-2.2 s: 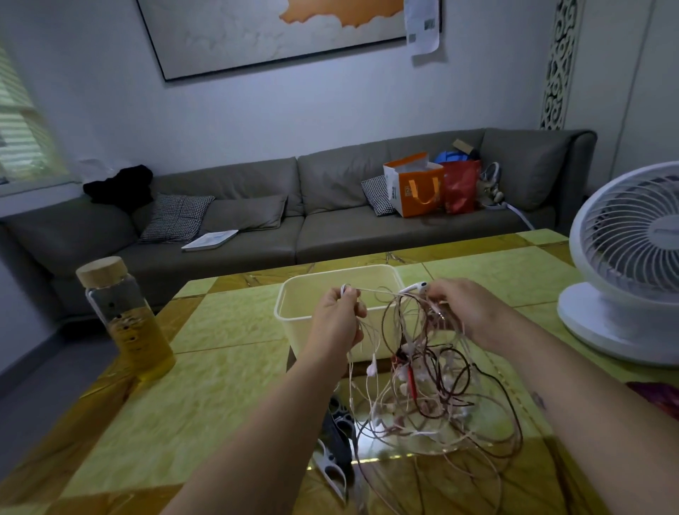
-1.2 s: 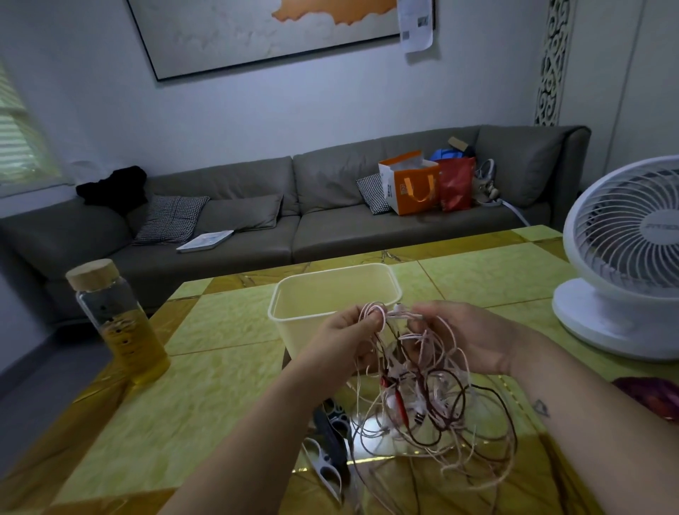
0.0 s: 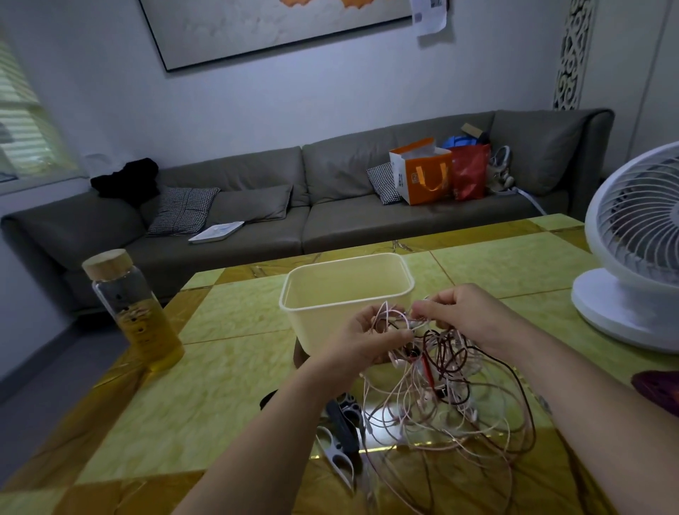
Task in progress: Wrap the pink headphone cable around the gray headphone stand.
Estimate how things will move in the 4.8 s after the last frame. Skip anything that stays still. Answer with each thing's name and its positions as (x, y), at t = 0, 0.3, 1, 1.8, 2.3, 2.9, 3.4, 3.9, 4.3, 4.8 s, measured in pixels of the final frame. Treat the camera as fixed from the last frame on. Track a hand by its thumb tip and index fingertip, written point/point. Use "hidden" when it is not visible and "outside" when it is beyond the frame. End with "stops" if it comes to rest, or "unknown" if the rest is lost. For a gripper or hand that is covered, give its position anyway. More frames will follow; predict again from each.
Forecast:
tangled bundle of earphone cables: (440, 372) (431, 374) (438, 384) (464, 376) (474, 391) (462, 360) stops
pale pinkish-white earphones: (386, 324) (390, 323) (365, 336) (346, 333) (327, 354) (321, 310) (267, 301) (311, 307) (306, 338) (310, 380)
left hand: (411, 338)/(410, 318) (396, 307)/(408, 319) (348, 290)/(365, 297) (318, 280)/(335, 294) (311, 270)/(328, 266) (310, 229)/(333, 232) (267, 256)/(280, 255) (272, 331)/(268, 333) (248, 315)/(245, 320) (264, 330)/(263, 334)
right hand: (408, 303)/(410, 316) (405, 317)/(404, 314) (405, 322)/(403, 332) (461, 307)/(457, 301) (438, 343)/(464, 316) (320, 276)/(315, 274) (282, 289)/(281, 300) (347, 271)/(347, 279) (361, 376)/(362, 365) (381, 353)/(379, 357)

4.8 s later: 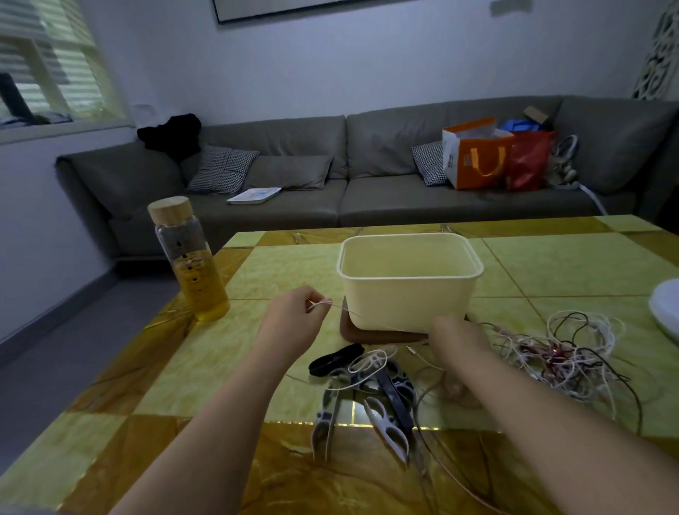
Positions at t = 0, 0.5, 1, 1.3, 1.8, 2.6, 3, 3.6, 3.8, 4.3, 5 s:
pale pinkish-white earphones: (366, 350) (344, 271) (386, 337) (344, 279) (365, 354) (343, 355) (350, 358) (410, 379) (409, 385) (401, 385) (426, 382)
light gray headphone winder: (387, 428) (387, 428) (387, 428) (387, 428) (387, 428) (403, 445) (385, 361) (391, 347) (390, 352) (388, 358) (411, 368)
left hand: (329, 294)/(325, 298) (367, 268)/(369, 278) (284, 287)/(291, 276) (253, 271)/(275, 270) (305, 330)/(323, 312) (309, 348)/(323, 341) (334, 351)/(347, 347) (393, 334)/(405, 351) (394, 336)/(410, 354) (383, 350)/(387, 349) (413, 369)/(416, 362)
right hand: (440, 335)/(435, 338) (341, 242)/(332, 238) (388, 282)/(383, 262) (380, 269)/(381, 270) (370, 325)/(366, 331) (366, 403)/(364, 395) (390, 341)/(392, 327) (412, 307)/(395, 313) (410, 310)/(378, 339) (407, 379)/(401, 367) (451, 373)/(433, 378)

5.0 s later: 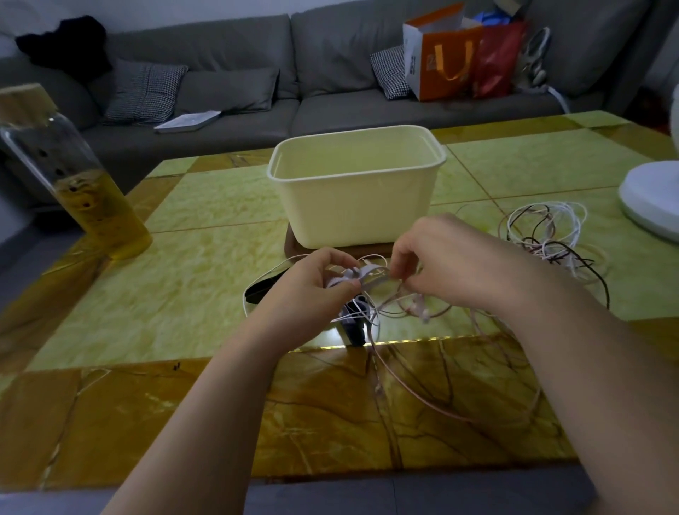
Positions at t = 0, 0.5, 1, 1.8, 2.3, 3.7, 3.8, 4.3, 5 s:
pale pinkish-white earphones: (377, 290) (372, 289) (365, 301) (358, 275) (336, 266) (335, 266) (337, 267) (354, 300) (361, 300)
light gray headphone winder: (359, 276) (345, 278) (356, 280) (349, 251) (329, 240) (325, 242) (324, 243) (350, 303) (359, 285)
left hand: (361, 277)/(364, 268) (359, 278)/(367, 267) (370, 292)/(389, 278) (353, 254)/(359, 248) (329, 241)/(334, 234) (333, 234)/(339, 240) (335, 237)/(338, 238) (372, 316)/(358, 294) (374, 294)/(346, 266)
right hand: (406, 276)/(384, 284) (413, 291)/(392, 298) (361, 275)/(352, 277) (366, 205)/(361, 196) (336, 250)/(339, 249) (337, 255)/(339, 253) (353, 234)/(356, 244) (344, 278)/(352, 279) (358, 255)/(351, 277)

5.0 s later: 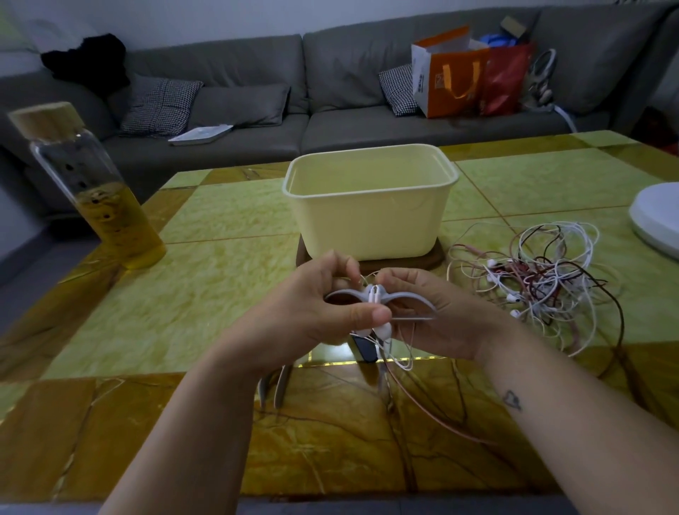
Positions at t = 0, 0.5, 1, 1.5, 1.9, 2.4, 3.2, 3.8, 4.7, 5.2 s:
pale pinkish-white earphones: (379, 319) (356, 299) (356, 279) (355, 281) (359, 281) (362, 287) (340, 269) (393, 290) (360, 261) (347, 263)
light gray headphone winder: (379, 304) (352, 278) (349, 254) (348, 262) (347, 265) (350, 270) (322, 259) (382, 285) (345, 251) (333, 258)
left hand: (392, 313)/(364, 284) (365, 282)/(367, 274) (342, 249)/(352, 257) (347, 250)/(352, 255) (351, 255)/(354, 264) (350, 276)/(358, 272) (327, 248)/(339, 244) (389, 296)/(382, 282) (347, 251)/(357, 240) (335, 252)/(342, 243)
right hand: (377, 274)/(369, 295) (361, 286)/(356, 289) (369, 256)/(373, 242) (352, 279)/(352, 257) (361, 272)/(357, 253) (365, 284)/(358, 263) (355, 297)/(337, 301) (404, 265)/(413, 264) (363, 278)/(353, 283) (366, 291)/(353, 300)

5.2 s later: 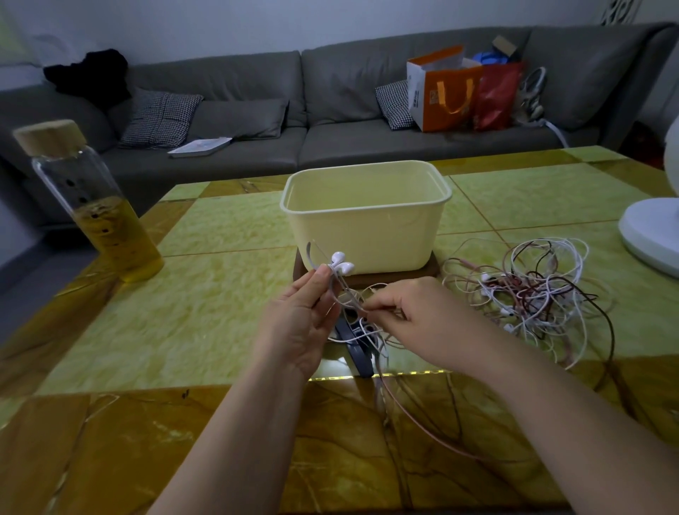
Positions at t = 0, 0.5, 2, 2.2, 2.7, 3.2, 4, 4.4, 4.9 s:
pale pinkish-white earphones: (343, 279) (393, 296) (373, 294) (394, 302) (407, 290) (340, 262) (404, 315) (401, 309) (329, 258)
light gray headphone winder: (329, 274) (379, 290) (364, 284) (385, 299) (395, 286) (325, 262) (394, 308) (391, 301) (318, 260)
left hand: (331, 268)/(338, 258) (398, 291)/(384, 288) (374, 289)/(361, 276) (388, 307)/(384, 293) (394, 295)/(402, 280) (330, 260)/(338, 244) (393, 317)/(398, 301) (393, 308)/(402, 291) (325, 262)/(335, 244)
right hand: (362, 307)/(349, 315) (403, 263)/(404, 266) (374, 292)/(369, 304) (405, 274)/(411, 274) (383, 281)/(378, 289) (362, 296)/(345, 301) (416, 275)/(412, 270) (405, 280)/(396, 277) (361, 308)/(350, 305)

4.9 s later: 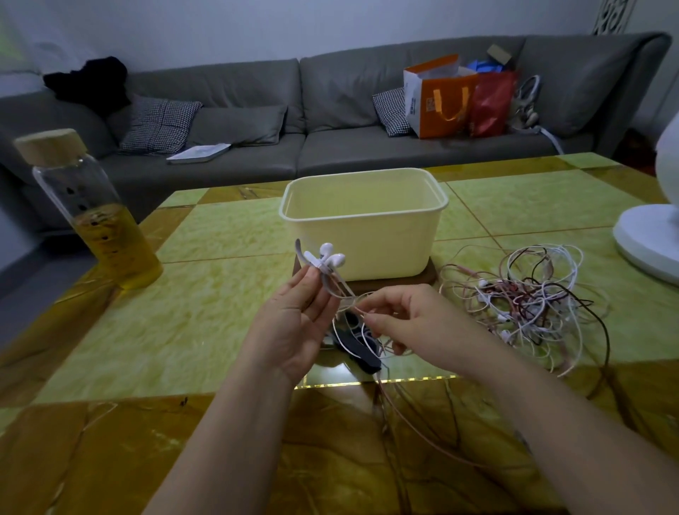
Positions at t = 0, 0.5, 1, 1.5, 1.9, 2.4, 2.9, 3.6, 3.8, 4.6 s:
pale pinkish-white earphones: (328, 265) (330, 270) (403, 318) (334, 258) (364, 288) (400, 317) (395, 286) (380, 291) (393, 303) (335, 258)
light gray headphone winder: (316, 268) (319, 270) (396, 312) (325, 260) (354, 283) (392, 311) (387, 283) (372, 287) (386, 298) (331, 266)
left hand: (324, 269)/(334, 252) (320, 273)/(323, 260) (392, 320)/(400, 301) (326, 262)/(338, 241) (352, 291)/(357, 278) (393, 316)/(399, 301) (381, 294)/(399, 277) (371, 293)/(373, 278) (383, 305)/(390, 289) (330, 265)/(341, 255)
right hand: (359, 315)/(348, 312) (382, 301)/(375, 310) (435, 233)/(427, 238) (361, 309)/(356, 326) (387, 272)/(382, 288) (432, 234)/(415, 245) (383, 281)/(382, 299) (391, 268)/(386, 287) (407, 265)/(409, 271) (359, 300)/(352, 320)

